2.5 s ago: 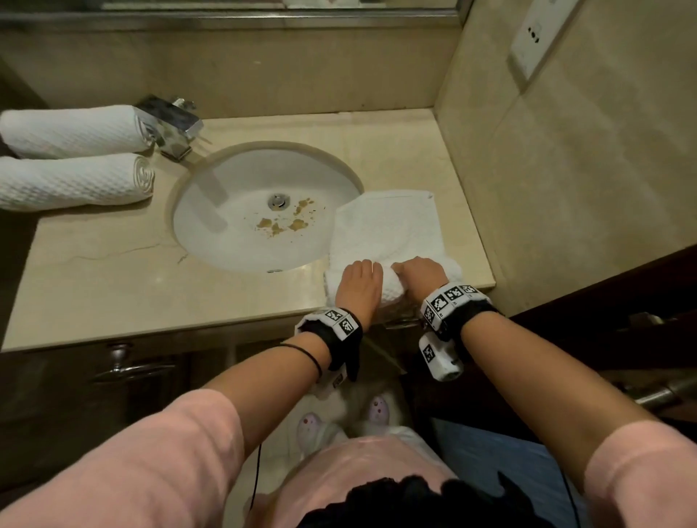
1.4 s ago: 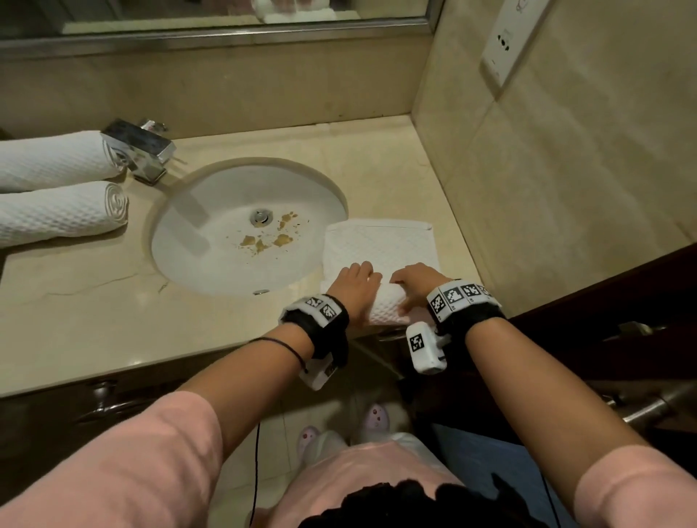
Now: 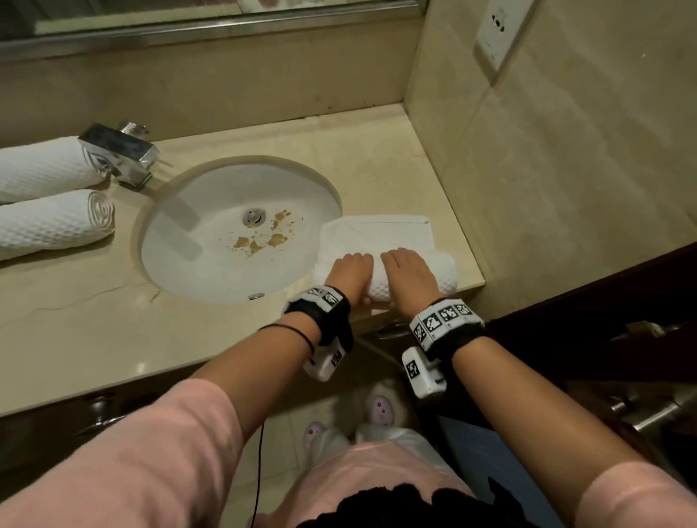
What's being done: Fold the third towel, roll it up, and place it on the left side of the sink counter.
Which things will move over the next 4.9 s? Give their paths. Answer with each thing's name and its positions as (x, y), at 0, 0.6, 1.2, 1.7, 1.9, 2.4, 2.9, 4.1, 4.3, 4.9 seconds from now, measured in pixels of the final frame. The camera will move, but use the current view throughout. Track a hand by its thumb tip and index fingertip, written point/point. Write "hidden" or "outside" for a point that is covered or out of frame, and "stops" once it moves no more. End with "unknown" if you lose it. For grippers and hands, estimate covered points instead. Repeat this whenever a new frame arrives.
white textured towel: (381, 261) (384, 269) (389, 269) (387, 267) (388, 264) (386, 258) (386, 249) (370, 231) (375, 232) (384, 229)
left hand: (363, 292)/(364, 267) (362, 302)/(368, 274) (371, 297)/(370, 264) (363, 277)/(368, 257) (368, 279)/(370, 254) (366, 272)/(374, 239) (370, 260)/(369, 232) (359, 216)/(328, 207) (354, 220)/(318, 230) (359, 215)/(336, 229)
right hand: (392, 288)/(384, 259) (405, 279)/(394, 272) (402, 290)/(399, 268) (393, 290)/(394, 251) (401, 296)/(401, 248) (397, 271)/(391, 241) (398, 270)/(400, 231) (402, 237)/(391, 222) (394, 241)/(407, 219) (422, 218)/(426, 231)

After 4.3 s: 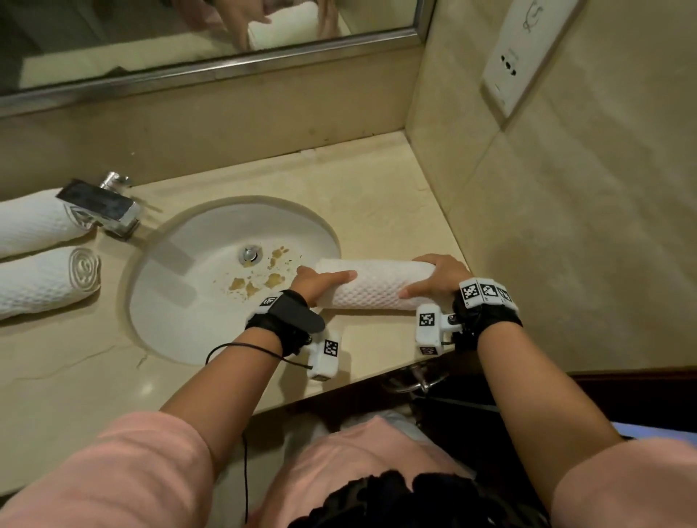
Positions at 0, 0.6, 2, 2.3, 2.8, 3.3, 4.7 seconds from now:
white textured towel: (377, 284) (385, 286) (201, 276) (31, 339) outside outside outside
left hand: (353, 274)/(316, 278) (358, 272)/(335, 279) (149, 272)/(147, 274) outside outside outside outside
right hand: (397, 300)/(411, 268) (428, 277)/(433, 289) (250, 263)/(263, 268) (87, 316)/(106, 322) outside/(52, 341) outside/(54, 348) (5, 329)/(68, 323)

